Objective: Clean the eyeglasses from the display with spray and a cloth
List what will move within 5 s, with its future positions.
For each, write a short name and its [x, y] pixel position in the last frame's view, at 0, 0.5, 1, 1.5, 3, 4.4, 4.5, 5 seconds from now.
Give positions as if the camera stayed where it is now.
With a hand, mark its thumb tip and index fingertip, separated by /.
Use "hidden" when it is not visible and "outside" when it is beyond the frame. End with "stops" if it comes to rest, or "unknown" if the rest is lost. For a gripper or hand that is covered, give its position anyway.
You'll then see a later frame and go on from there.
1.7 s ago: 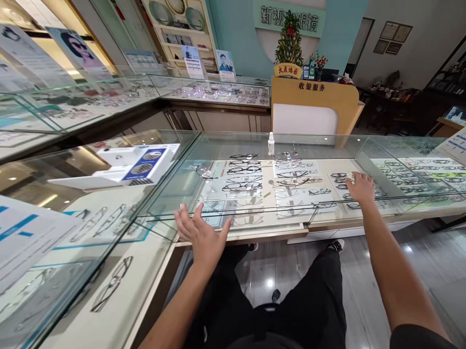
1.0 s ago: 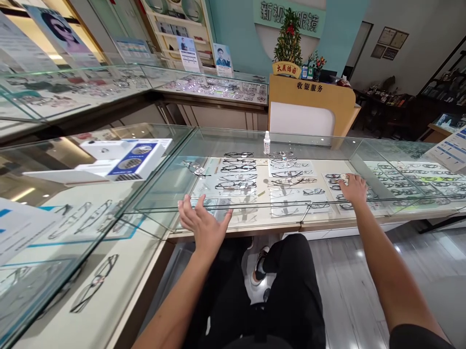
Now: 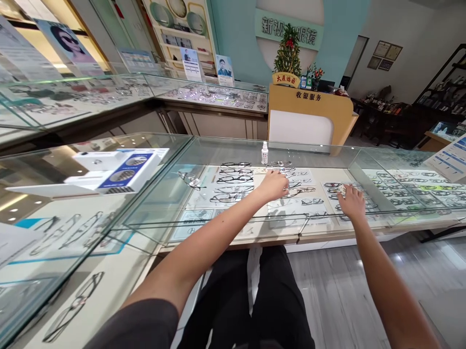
thin metal-framed eyeglasses: [290, 184] [282, 183] [259, 142] [257, 143] [296, 139] [249, 153] [249, 152] [258, 145]
small white spray bottle: [264, 153] [264, 153] [264, 153] [264, 153] [264, 152] [234, 149] stops
left hand: [287, 191]/[285, 192] [285, 176]/[280, 181] [257, 135]/[254, 142] [252, 143]/[251, 150] [270, 159]/[266, 151] [240, 142]/[237, 157] [240, 142]/[237, 157] [247, 149]/[238, 161]
right hand: [340, 192]/[343, 186] [337, 188]/[341, 179] [257, 141]/[262, 146] [259, 145]/[265, 141] [287, 137]/[283, 137] [244, 162]/[242, 167] [244, 162]/[242, 167] [252, 152]/[250, 157]

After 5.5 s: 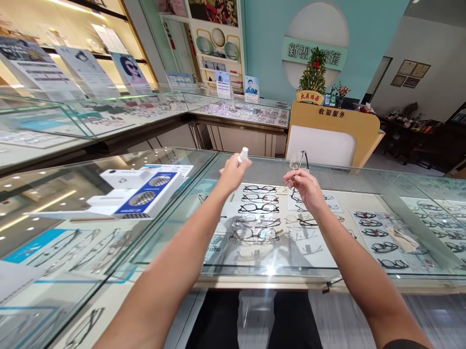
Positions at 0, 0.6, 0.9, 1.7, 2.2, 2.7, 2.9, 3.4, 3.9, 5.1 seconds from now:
thin metal-framed eyeglasses: [297, 171] [318, 170] [335, 164] [452, 167] [444, 189] [311, 166] [308, 172] [299, 175] [296, 175] [300, 173]
small white spray bottle: [242, 158] [230, 172] stops
beige cleaning cloth: [403, 238] [403, 238] [403, 238] [402, 237] [371, 208] [287, 178] [284, 182] [290, 189] [287, 194] [285, 184]
left hand: [249, 162]/[246, 165] [236, 176]/[232, 174] [239, 163]/[219, 154] [394, 243]/[400, 240] [373, 208]/[365, 204] [279, 173]/[282, 167] [278, 175]/[280, 171] [286, 182]/[278, 185] [292, 190]/[289, 187] [279, 169]/[287, 182]
right hand: [292, 176]/[288, 179] [317, 164]/[313, 167] [334, 158]/[330, 161] [436, 172]/[440, 181] [433, 194]/[425, 195] [305, 168]/[299, 173] [300, 174]/[294, 178] [294, 178]/[291, 181] [290, 181]/[285, 182] [302, 174]/[297, 178]

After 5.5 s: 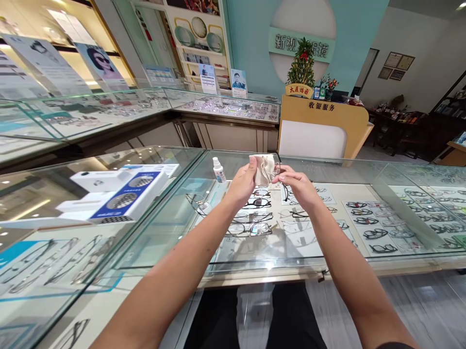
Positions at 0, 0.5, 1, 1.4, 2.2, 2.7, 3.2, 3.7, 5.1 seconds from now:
thin metal-framed eyeglasses: [278, 174] [274, 174] [274, 175] [274, 177] [271, 179] [285, 164] [272, 169] [271, 172] [274, 104]
beige cleaning cloth: [264, 169] [260, 169] [264, 172] [266, 173] [259, 170] [255, 167] [252, 177] [255, 179] [217, 112]
left hand: [257, 153]/[271, 168] [253, 152]/[266, 161] [262, 158]/[272, 169] [262, 158]/[269, 173] [266, 160]/[265, 178] [259, 165]/[260, 157] [278, 177]/[263, 157] [282, 183]/[271, 158] [265, 110]/[232, 86]
right hand: [275, 176]/[272, 182] [270, 180]/[269, 189] [272, 178]/[271, 186] [273, 178]/[271, 186] [267, 182]/[266, 192] [287, 167]/[283, 174] [283, 175]/[282, 184] [284, 177]/[286, 187] [287, 117]/[300, 106]

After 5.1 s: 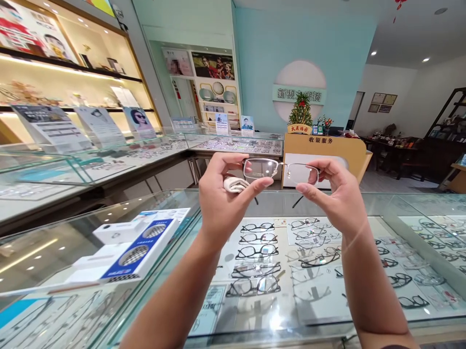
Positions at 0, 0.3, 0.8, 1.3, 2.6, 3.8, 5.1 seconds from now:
thin metal-framed eyeglasses: [281, 172] [281, 174] [279, 175] [280, 173] [280, 165] [277, 155] [275, 156]
beige cleaning cloth: [234, 184] [231, 183] [219, 182] [215, 182] [220, 180] [231, 178] [232, 178]
left hand: [274, 178]/[247, 160] [269, 181]/[252, 163] [260, 184]/[249, 165] [254, 183]/[249, 164] [261, 177]/[250, 153] [264, 175]/[236, 139] [258, 175]/[231, 140]
right hand: [292, 183]/[302, 169] [293, 186]/[303, 170] [299, 192]/[301, 172] [303, 180]/[309, 167] [302, 172]/[305, 153] [294, 173]/[303, 144] [310, 159]/[298, 150]

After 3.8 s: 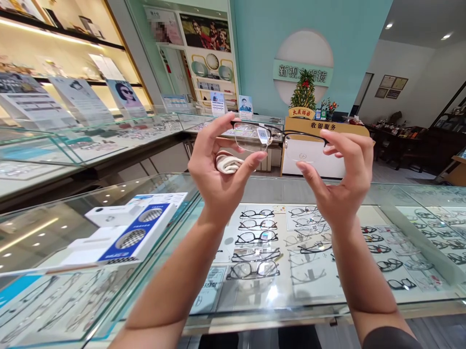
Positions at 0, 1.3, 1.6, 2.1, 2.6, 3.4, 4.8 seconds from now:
thin metal-framed eyeglasses: [280, 139] [278, 140] [279, 140] [281, 142] [284, 145] [284, 179] [316, 267]
beige cleaning cloth: [229, 163] [230, 163] [232, 163] [236, 164] [235, 163] [266, 195] [241, 185]
left hand: [266, 161]/[233, 116] [259, 161]/[228, 118] [259, 163]/[231, 120] [267, 160]/[239, 120] [267, 147]/[252, 131] [285, 176]/[291, 183] [272, 187]/[261, 183]
right hand: [300, 160]/[312, 126] [319, 145]/[305, 134] [318, 145]/[304, 140] [321, 144]/[308, 140] [323, 146]/[305, 141] [281, 187]/[281, 177] [321, 245]/[319, 245]

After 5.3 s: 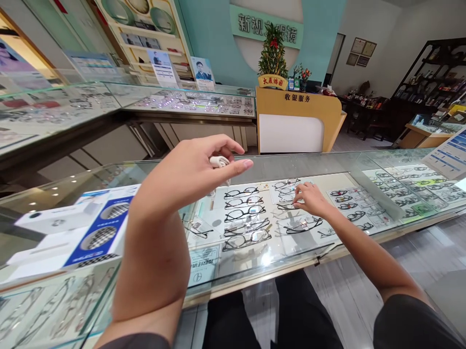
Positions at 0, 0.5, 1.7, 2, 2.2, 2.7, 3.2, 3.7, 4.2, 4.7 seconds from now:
beige cleaning cloth: [219, 162] [219, 163] [217, 171] [210, 162] [210, 157] [218, 153] [220, 147] [221, 144] [226, 147] [219, 144]
dark-framed eyeglasses: [291, 206] [291, 206] [290, 204] [288, 187] [284, 150] [252, 147] [248, 135] [253, 129] [259, 127] [258, 128]
left hand: [253, 162]/[240, 160] [253, 161]/[240, 160] [254, 169]/[239, 169] [244, 157]/[231, 157] [243, 149]/[231, 156] [250, 143]/[249, 154] [255, 141]/[246, 140] [259, 136]/[247, 139] [264, 148]/[251, 150] [255, 145]/[240, 149]
right hand: [293, 203]/[294, 206] [291, 201]/[291, 202] [299, 203]/[295, 207] [302, 181]/[297, 185] [300, 153]/[295, 157] [264, 152]/[252, 157] [266, 148]/[241, 146] [253, 134]/[259, 138] [264, 134]/[267, 141] [263, 135]/[270, 144]

